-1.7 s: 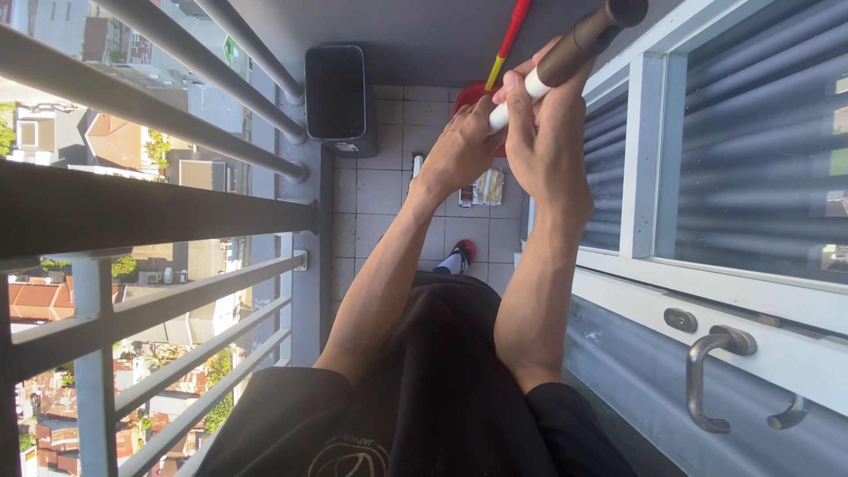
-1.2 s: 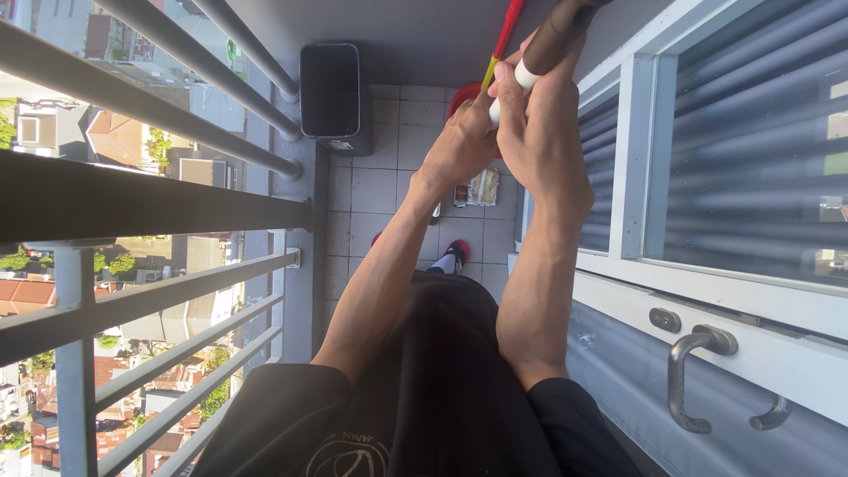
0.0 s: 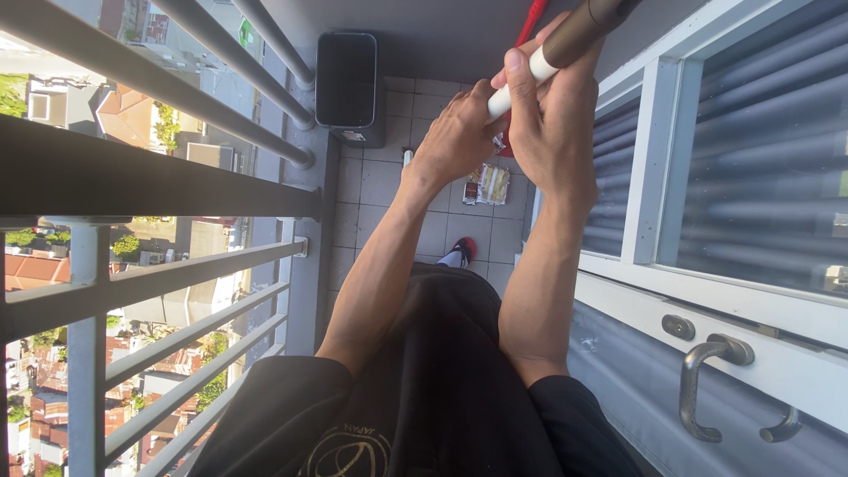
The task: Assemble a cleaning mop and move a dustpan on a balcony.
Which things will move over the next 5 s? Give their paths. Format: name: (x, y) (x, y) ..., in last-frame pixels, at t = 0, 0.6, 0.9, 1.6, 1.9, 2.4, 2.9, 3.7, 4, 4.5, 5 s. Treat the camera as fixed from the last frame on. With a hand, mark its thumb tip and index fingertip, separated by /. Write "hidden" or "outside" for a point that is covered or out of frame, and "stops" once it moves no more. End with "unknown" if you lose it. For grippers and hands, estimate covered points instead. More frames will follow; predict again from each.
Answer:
white broom with dark grip: (498, 103) (494, 101) (503, 99) (552, 99) (571, 100) (587, 99) (561, 91) (536, 99) (532, 109) (554, 169) (577, 255)
left hand: (503, 124)/(493, 102) (489, 127)/(485, 95) (499, 123)/(497, 89) (555, 114)/(538, 101) (564, 120)/(555, 103) (578, 117)/(568, 100) (559, 121)/(560, 112) (546, 106)/(558, 113) (532, 129)/(539, 126) (548, 181)/(583, 167) (589, 266)/(616, 249)
right hand: (514, 57)/(540, 34) (511, 58)/(531, 40) (522, 54)/(544, 33) (580, 52)/(603, 42) (602, 50)/(632, 31) (621, 46)/(646, 30) (600, 34)/(621, 11) (573, 29)/(615, 13) (579, 48)/(598, 40) (593, 132)/(629, 122) (636, 243)/(665, 242)

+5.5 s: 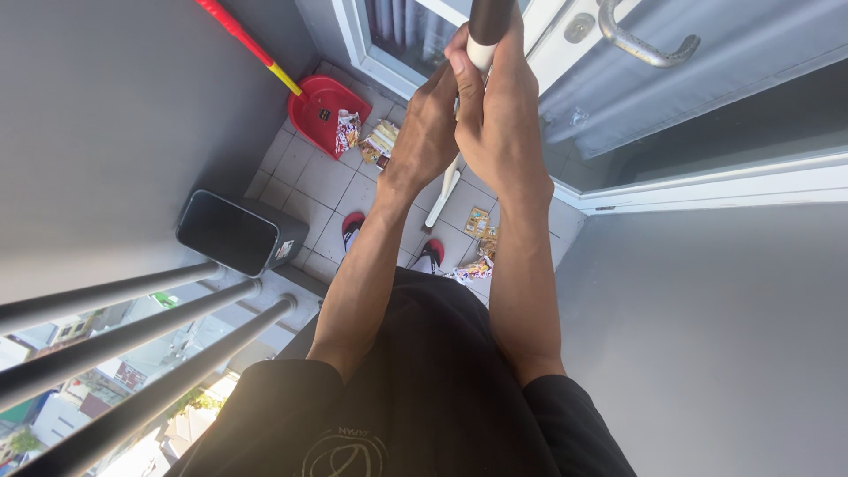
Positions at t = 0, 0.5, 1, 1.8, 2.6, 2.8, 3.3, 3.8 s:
white broom with dark grip: (458, 113) (445, 93) (412, 77) (358, 31) (386, 47) (404, 55) (428, 96) (422, 95)
left hand: (478, 91)/(475, 63) (461, 91)/(469, 59) (433, 76)/(448, 51) (384, 48)/(393, 34) (414, 71)/(423, 34) (424, 76)/(438, 42) (455, 102)/(466, 81) (441, 91)/(456, 67)
right hand: (458, 52)/(471, 35) (440, 17)/outside outside outside outside outside (411, 8)/(430, 3) (396, 10)/outside

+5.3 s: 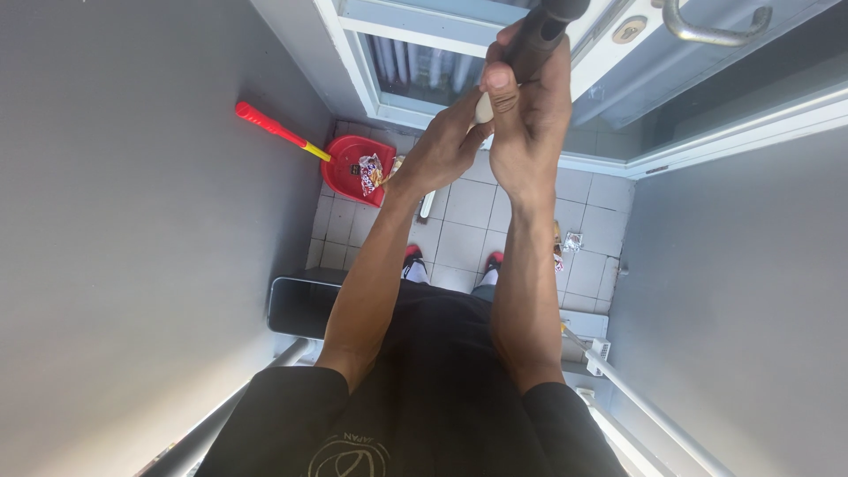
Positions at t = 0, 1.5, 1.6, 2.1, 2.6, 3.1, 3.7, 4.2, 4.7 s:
white broom with dark grip: (484, 111) (523, 111) (512, 107) (463, 94) (414, 93) (379, 87) (354, 84) (375, 86) (408, 102)
yellow and white wrapper: (396, 167) (448, 172) stops
purple and white patterned wrapper: (370, 172) (370, 172) (370, 172) (370, 172) (370, 172) (370, 172) (314, 160) (324, 163) (312, 161)
small brown packet: hidden hidden hidden hidden (375, 190) (334, 191) (309, 189) hidden hidden
left hand: (489, 124)/(498, 82) (526, 122)/(523, 83) (520, 117)/(513, 76) (474, 107)/(477, 66) (434, 107)/(432, 65) (405, 98)/(401, 60) (386, 96)/(383, 66) (407, 101)/(401, 60) (431, 114)/(426, 75)
right hand: (489, 69)/(499, 51) (534, 67)/(536, 34) (516, 63)/(519, 42) (459, 48)/(466, 22) (395, 57)/(402, 24) (352, 47)/(360, 24) (323, 47)/(327, 21) (347, 51)/(356, 22) (385, 65)/(397, 32)

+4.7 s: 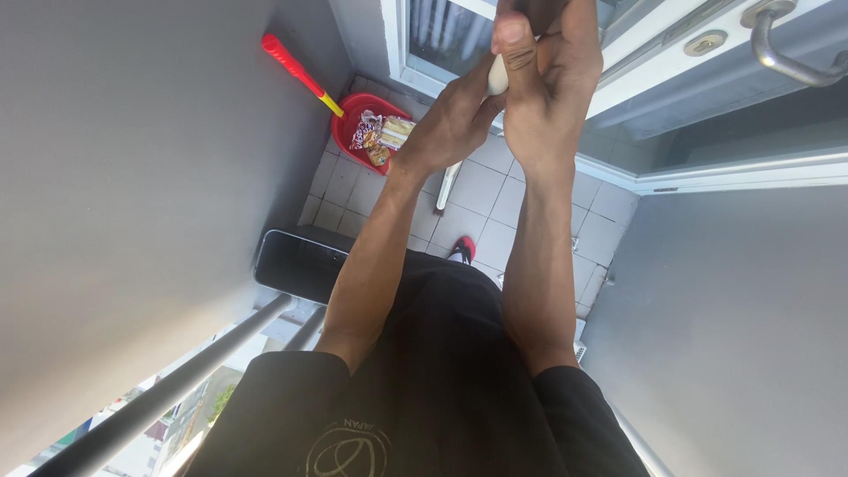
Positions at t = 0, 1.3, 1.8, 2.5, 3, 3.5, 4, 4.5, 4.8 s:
white broom with dark grip: (498, 77) (480, 88) (437, 57) (402, 17) (399, 18) (436, 35) (492, 66) (530, 97) (529, 113)
left hand: (508, 95)/(515, 51) (493, 90)/(500, 44) (449, 73)/(457, 21) (426, 43)/(428, 1) (427, 42)/(425, 12) (461, 62)/(459, 36) (505, 85)/(511, 47) (532, 109)/(544, 64) (536, 114)/(548, 80)
right hand: (508, 31)/outside (478, 16)/outside outside outside outside outside (497, 11)/outside (538, 47)/(550, 18) (532, 58)/(556, 13)

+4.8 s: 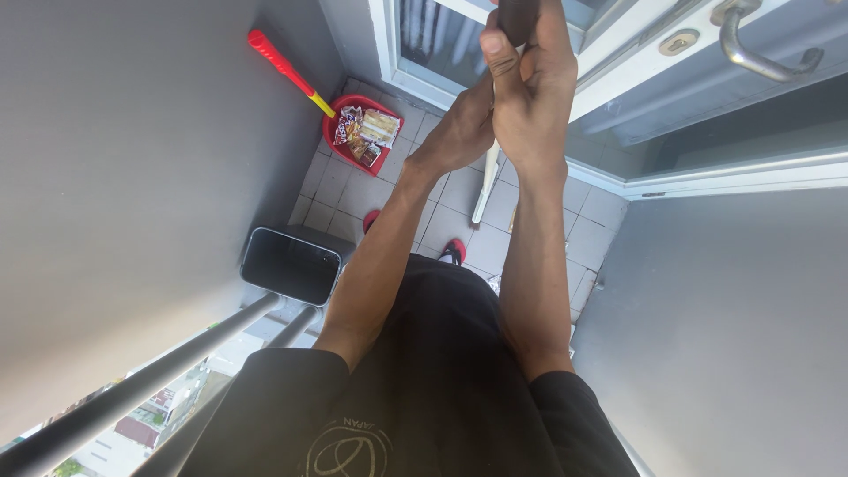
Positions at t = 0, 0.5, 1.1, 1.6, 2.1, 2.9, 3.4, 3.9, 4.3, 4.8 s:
white broom with dark grip: (494, 99) (487, 92) (456, 64) (419, 45) (378, 30) (380, 28) (426, 52) (469, 78) (491, 102) (496, 111)
left hand: (507, 104)/(517, 70) (498, 105)/(503, 64) (469, 83)/(478, 49) (435, 68)/(443, 33) (402, 56)/outside (409, 54)/(408, 12) (447, 77)/(447, 42) (479, 99)/(490, 57) (502, 115)/(502, 67) (504, 122)/(512, 75)
right hand: (486, 38)/outside (485, 36)/outside (450, 12)/outside outside outside outside (420, 3)/outside (466, 24)/outside (490, 52)/(502, 18) (495, 62)/(521, 13)

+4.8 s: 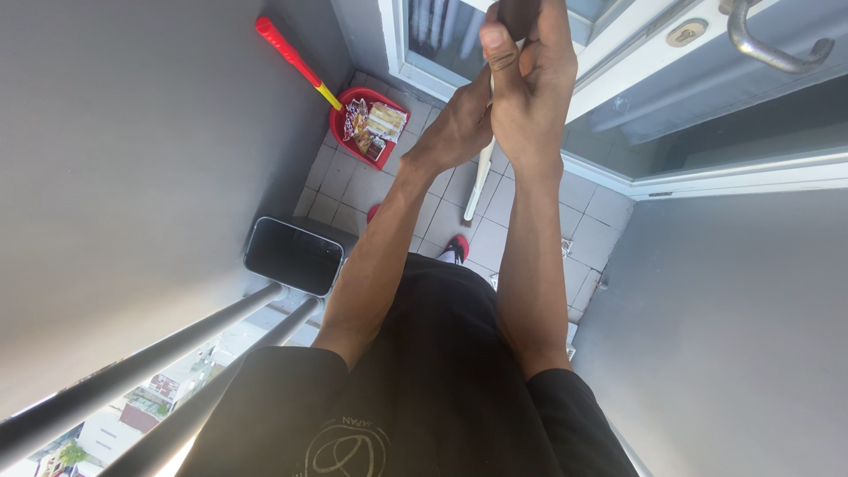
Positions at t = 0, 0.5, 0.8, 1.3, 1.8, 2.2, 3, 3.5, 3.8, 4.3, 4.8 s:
white broom with dark grip: (492, 90) (483, 74) (466, 59) (436, 36) (421, 23) (423, 29) (463, 60) (484, 83) (484, 90) (475, 75) (451, 42)
left hand: (502, 105)/(510, 57) (490, 91)/(499, 44) (474, 79)/(484, 33) (451, 59)/(456, 12) (440, 47)/(445, 3) (444, 51)/(446, 19) (473, 83)/(483, 32) (494, 101)/(502, 55) (496, 106)/(498, 54) (482, 93)/(484, 36) (468, 62)/(473, 14)
right hand: (487, 34)/outside (480, 24)/outside (459, 2)/outside outside outside outside (468, 9)/outside (484, 36)/outside (478, 36)/outside (474, 23)/outside outside

